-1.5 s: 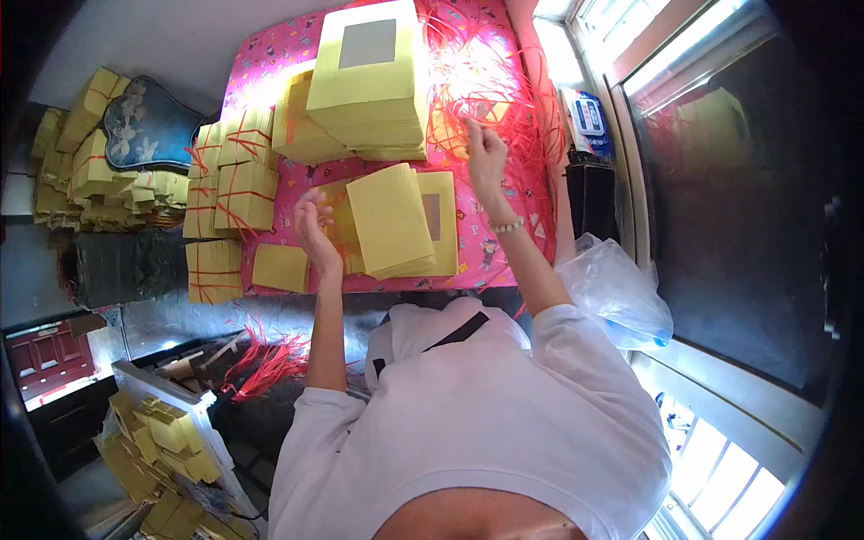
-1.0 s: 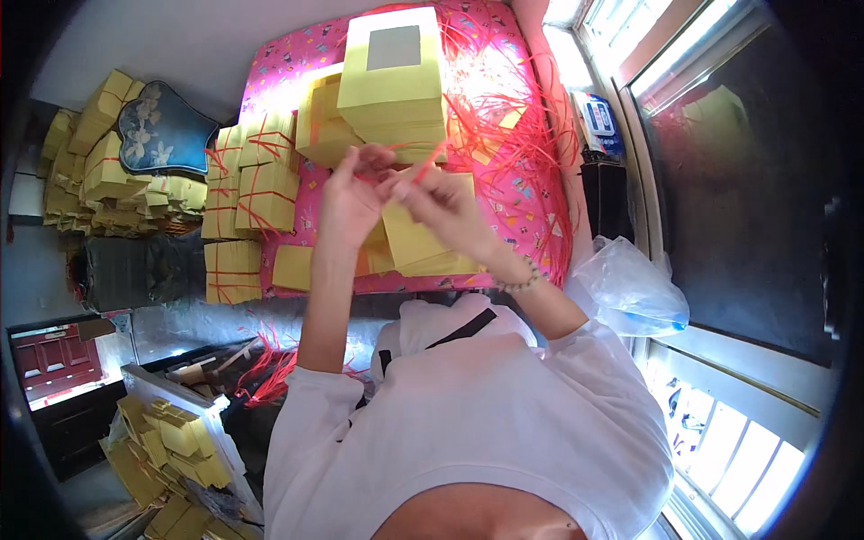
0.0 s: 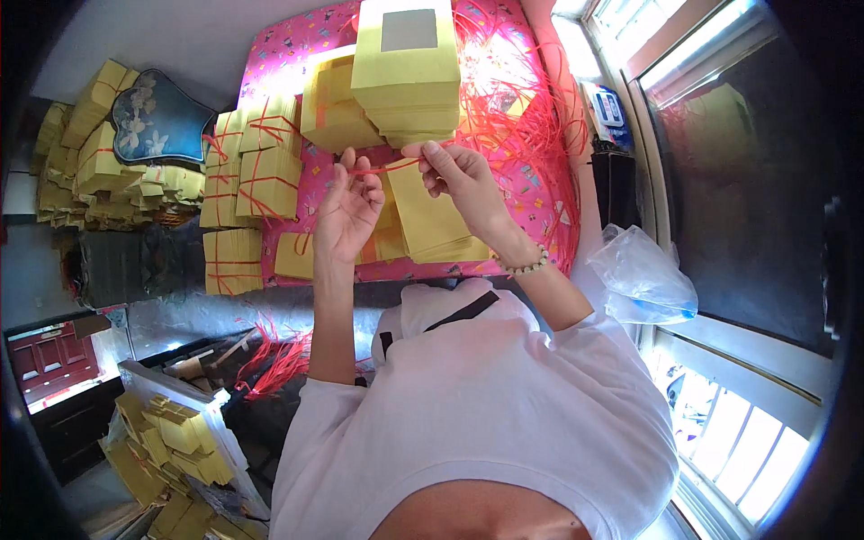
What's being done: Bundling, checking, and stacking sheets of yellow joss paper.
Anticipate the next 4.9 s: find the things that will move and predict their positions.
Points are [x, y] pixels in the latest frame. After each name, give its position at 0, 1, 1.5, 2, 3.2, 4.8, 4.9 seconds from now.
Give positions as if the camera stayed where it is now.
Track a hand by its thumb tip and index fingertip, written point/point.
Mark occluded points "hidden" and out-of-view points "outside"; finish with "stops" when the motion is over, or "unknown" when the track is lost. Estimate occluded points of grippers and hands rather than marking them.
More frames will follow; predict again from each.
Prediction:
stack of folded yellow joss paper: [429, 216] [429, 216] [434, 201] [434, 202] [433, 213] [447, 189] [445, 188]
red plastic ribbon: [396, 165] [430, 216] [432, 239] [434, 239] [434, 215] [420, 179] [428, 177]
left hand: [333, 167]/[357, 149] [360, 199]/[371, 187] [382, 201]/[396, 182] [378, 197]/[394, 179] [399, 220]/[399, 219] [415, 200]/[424, 192] [417, 207]/[427, 197]
right hand: [433, 145]/[408, 157] [496, 167]/[479, 167] [481, 178]/[462, 176] [485, 176]/[466, 174] [465, 201]/[468, 207] [472, 136]/[459, 140] [468, 137]/[456, 141]

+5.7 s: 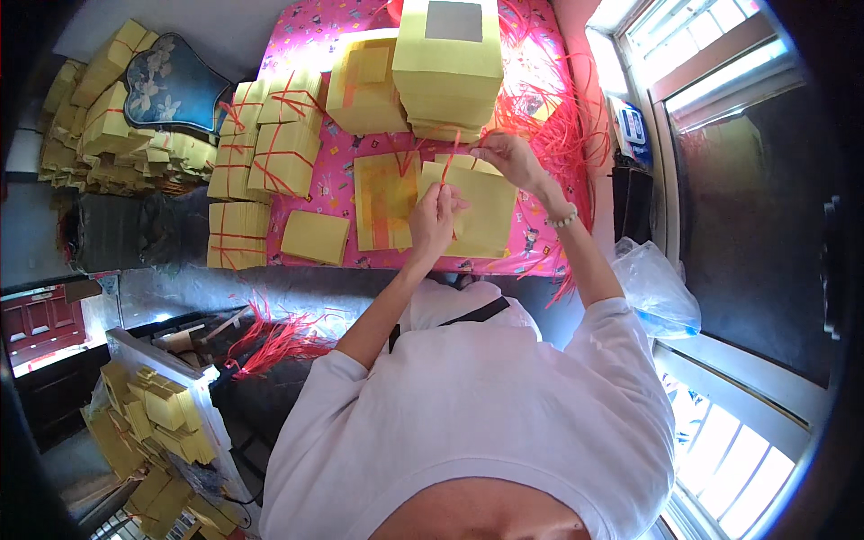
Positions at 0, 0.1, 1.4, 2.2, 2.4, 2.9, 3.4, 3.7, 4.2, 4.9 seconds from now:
red plastic ribbon: [447, 170] [450, 170] [455, 192] [459, 187] [457, 186] [448, 187] [449, 186] [458, 187] [465, 201] [472, 199]
left hand: [448, 187]/[455, 195] [450, 187]/[453, 193] [471, 195]/[473, 192] [452, 191]/[446, 189] [450, 189]/[440, 189] [441, 190]/[445, 188] [444, 190]/[444, 178] [461, 192]/[463, 185] [467, 211]/[474, 201] [478, 208]/[481, 202]
right hand: [475, 154]/[471, 153] [470, 165]/[467, 158] [487, 245]/[493, 178] [518, 197]/[490, 191] [518, 197]/[492, 190] [515, 200]/[491, 192] [530, 189]/[519, 185] [486, 188]/[486, 195] [493, 189]/[501, 191] [495, 190]/[500, 191]

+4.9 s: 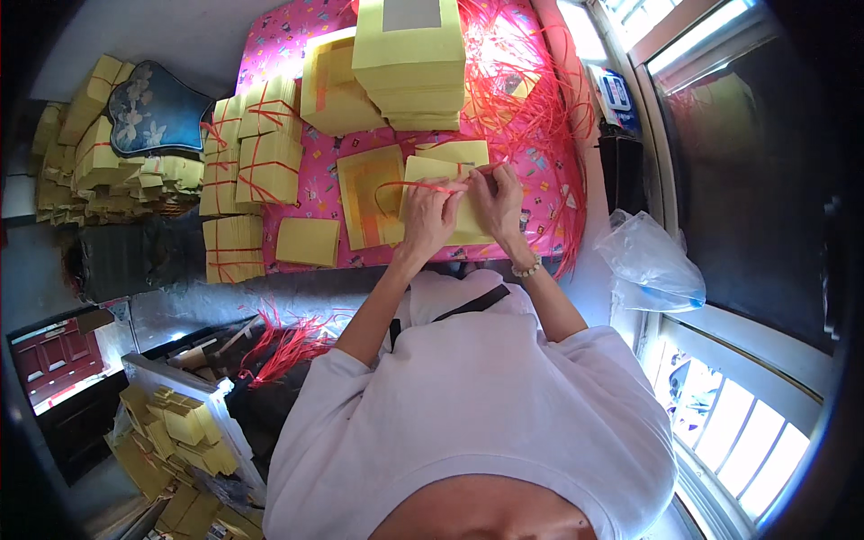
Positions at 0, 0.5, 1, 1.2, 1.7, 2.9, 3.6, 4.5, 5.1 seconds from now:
red plastic ribbon: [454, 186] [450, 197] [449, 199] [450, 195] [450, 190] [448, 194] [442, 200] [445, 198] [459, 183]
left hand: [460, 195]/[463, 188] [445, 210]/[449, 200] [435, 209]/[439, 206] [431, 204]/[434, 202] [421, 197]/[426, 197] [376, 185]/[382, 178] [393, 185]/[398, 184] [365, 187]/[374, 181] [453, 187]/[452, 183]
right hand: [476, 175]/[482, 175] [483, 178]/[488, 178] [496, 168]/[500, 170] [495, 165]/[498, 167] [496, 164]/[498, 167] [496, 194]/[493, 200] [500, 185]/[496, 190] [510, 185]/[508, 186] [482, 188]/[480, 179]

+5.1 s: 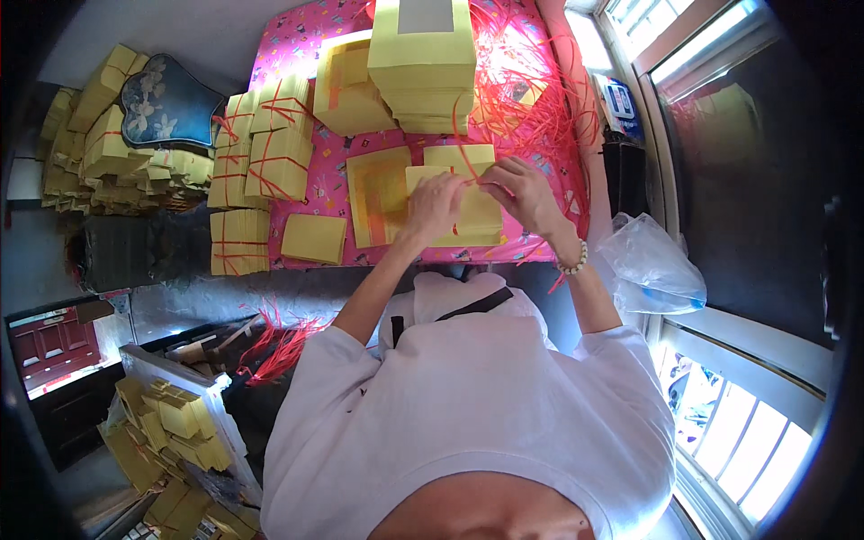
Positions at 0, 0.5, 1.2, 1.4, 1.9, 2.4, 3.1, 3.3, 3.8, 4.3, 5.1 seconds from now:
red plastic ribbon: [467, 182] [467, 171] [487, 190] [483, 178] [458, 195] [459, 197] [463, 193] [462, 190] [456, 200] [471, 188] [470, 201]
left hand: [461, 187]/[460, 183] [483, 188]/[486, 188] [481, 194]/[488, 188] [474, 191]/[482, 183] [462, 199]/[464, 196] [452, 204]/[455, 200] [465, 183]/[472, 184] [464, 180]/[467, 183] [480, 186]/[478, 183] [476, 190]/[480, 190] [475, 185]/[478, 182]
right hand: [490, 187]/[488, 179] [483, 178]/[481, 171] [501, 177]/[492, 172] [487, 185]/[477, 181] [505, 191]/[506, 184] [512, 194]/[518, 194] [513, 192]/[516, 190] [514, 190]/[518, 189] [480, 178]/[481, 171] [488, 207]/[486, 199] [481, 190]/[481, 184]

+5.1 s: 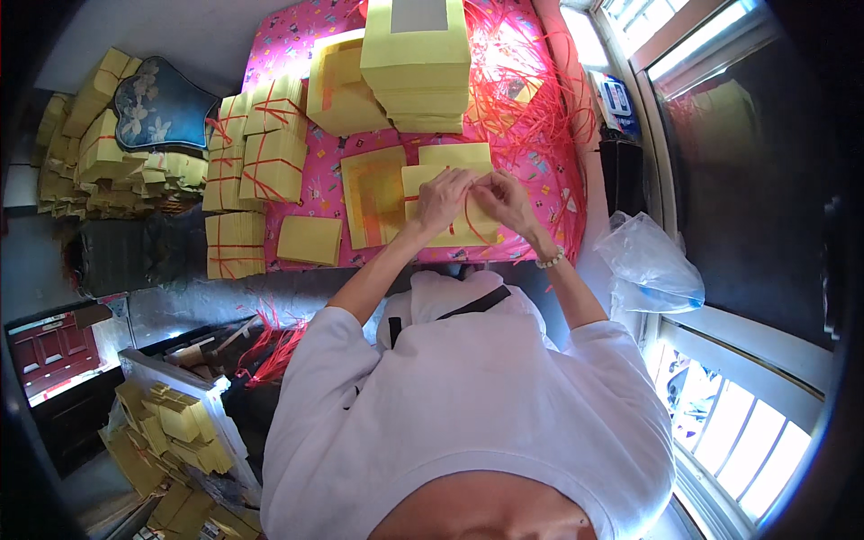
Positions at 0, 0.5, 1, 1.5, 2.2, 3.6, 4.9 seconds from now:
red plastic ribbon: [466, 201] [456, 201] [457, 194] [456, 196] [449, 199] [457, 211] [457, 211]
left hand: [470, 185]/[473, 182] [470, 187]/[467, 181] [470, 187]/[469, 183] [464, 192]/[467, 188] [395, 206]/[393, 188] [434, 183]/[414, 176] [440, 185]/[421, 176]
right hand: [477, 189]/[477, 184] [479, 188]/[475, 180] [483, 185]/[487, 173] [492, 190]/[490, 180] [488, 232]/[499, 192] [486, 185]/[493, 172] [495, 172]/[489, 174]

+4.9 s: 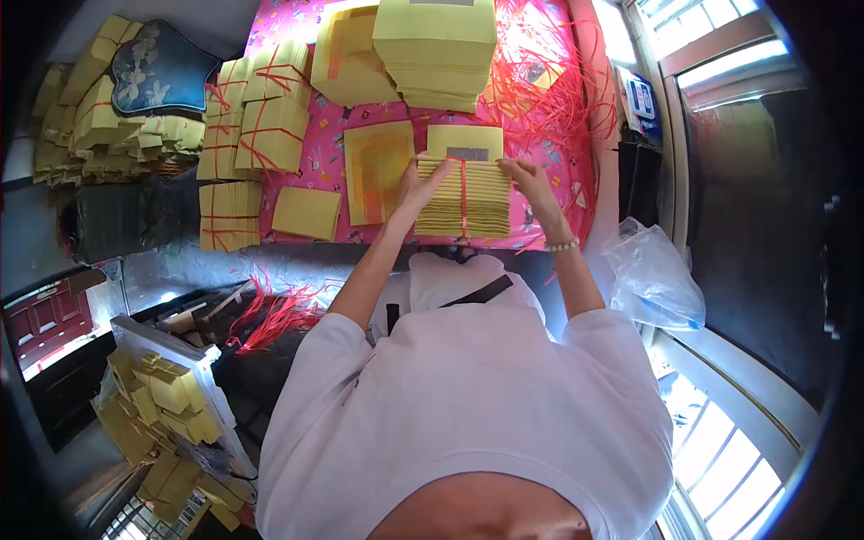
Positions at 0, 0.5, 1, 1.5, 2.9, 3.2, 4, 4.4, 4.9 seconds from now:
stack of folded yellow joss paper: [463, 197] [464, 197] [465, 195] [463, 197] [463, 178] [462, 163] [467, 188] stops
red plastic ribbon: [464, 194] [464, 193] [464, 192] [464, 194] [464, 180] [463, 166] [467, 186] stops
left hand: [449, 166]/[430, 155] [500, 175]/[465, 142] [456, 171]/[409, 145] [443, 177]/[422, 165] [416, 166]/[414, 147] [443, 156]/[426, 139] [431, 173]/[403, 151] [446, 170]/[420, 143] [441, 156]/[424, 146]
right hand: [509, 160]/[501, 160] [506, 160]/[500, 166] [496, 184]/[503, 160] [496, 187]/[503, 163] [505, 178]/[509, 155] [489, 166]/[488, 162] [501, 176]/[520, 155] [490, 179]/[505, 153] [500, 166]/[497, 155]

